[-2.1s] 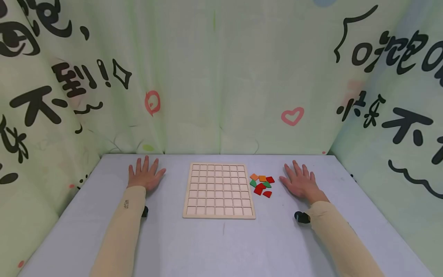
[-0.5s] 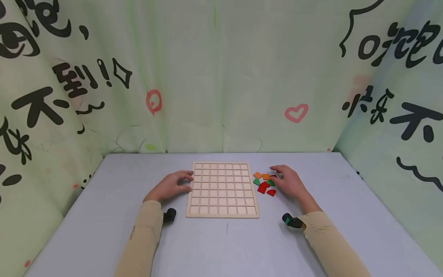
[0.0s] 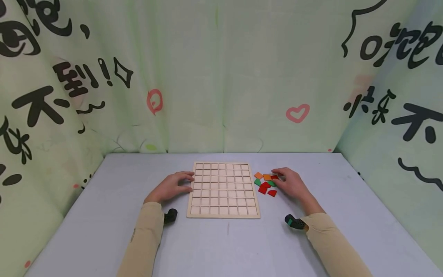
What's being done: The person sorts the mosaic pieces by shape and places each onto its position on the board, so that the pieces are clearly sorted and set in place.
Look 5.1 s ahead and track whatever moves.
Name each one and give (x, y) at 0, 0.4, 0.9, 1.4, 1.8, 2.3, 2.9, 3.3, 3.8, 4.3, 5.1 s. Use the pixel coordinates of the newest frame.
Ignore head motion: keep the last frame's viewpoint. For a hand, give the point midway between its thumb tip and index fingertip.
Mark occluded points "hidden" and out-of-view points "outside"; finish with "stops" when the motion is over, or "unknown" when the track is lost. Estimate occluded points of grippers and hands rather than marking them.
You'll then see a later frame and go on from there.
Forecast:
red square tile: (262, 190) (262, 190) (262, 190) (262, 190) (263, 187) (263, 188) (262, 187) (259, 179) (250, 174) (246, 173) (235, 172)
right hand: (277, 174) (278, 175) (276, 181) (269, 189) (267, 186) (268, 188) (266, 187) (263, 179) (255, 174) (251, 172) (241, 172)

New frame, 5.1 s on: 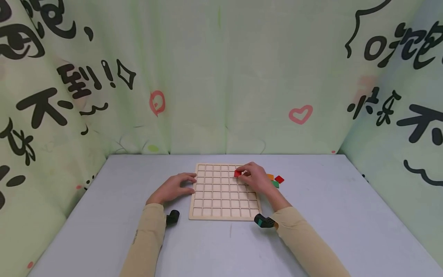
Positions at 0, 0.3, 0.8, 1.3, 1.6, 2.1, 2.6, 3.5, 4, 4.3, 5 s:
red square tile: (237, 174) (234, 175) (227, 177) (221, 179) (218, 180) stops
right hand: (243, 173) (239, 174) (233, 176) (227, 177) (225, 179) (224, 179) (223, 179) (223, 179) (230, 175) (240, 173) (267, 173)

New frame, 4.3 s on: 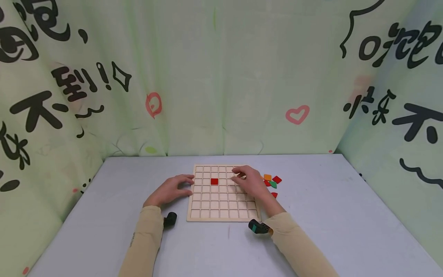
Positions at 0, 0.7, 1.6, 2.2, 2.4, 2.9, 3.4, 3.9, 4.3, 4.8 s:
bright orange square tile: (267, 177) (267, 177) (267, 177) (267, 177) (267, 177) (267, 176) (267, 175) (267, 175) (268, 175) (261, 170)
right hand: (238, 174) (265, 174) (279, 176) (276, 173) (275, 174) (275, 173) (273, 173) (273, 173) (273, 173) (265, 169)

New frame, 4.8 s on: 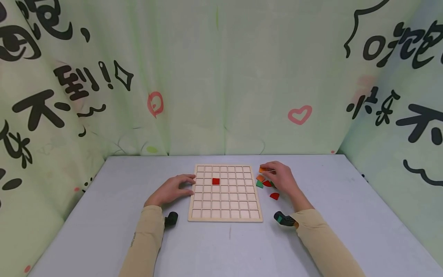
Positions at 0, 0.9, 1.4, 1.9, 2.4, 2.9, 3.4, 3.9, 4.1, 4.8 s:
bright orange square tile: (262, 170) (236, 177) (227, 179) (224, 182) stops
right hand: (266, 169) (240, 175) (231, 177) stops

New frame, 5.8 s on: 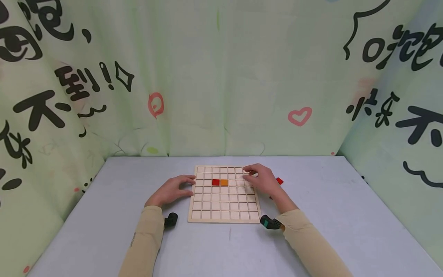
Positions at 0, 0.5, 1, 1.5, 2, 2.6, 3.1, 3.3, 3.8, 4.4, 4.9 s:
pale orange square tile: (260, 179) (260, 179) (260, 179) (259, 178) (260, 176) (260, 176) (260, 174) (259, 173) (254, 171) (244, 176) (236, 181)
right hand: (249, 172) (268, 172) (270, 175) (265, 176) (265, 174) (265, 175) (265, 173) (265, 171) (259, 170) (249, 175) (240, 179)

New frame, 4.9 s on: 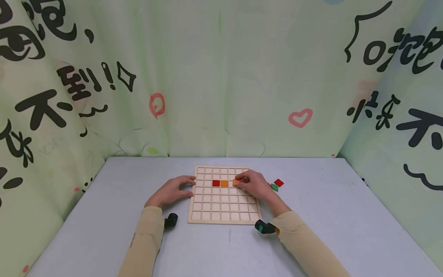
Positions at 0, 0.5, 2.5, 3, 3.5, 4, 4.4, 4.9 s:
right hand: (241, 180) (237, 181) (240, 180) (257, 176) (281, 178) (287, 182) stops

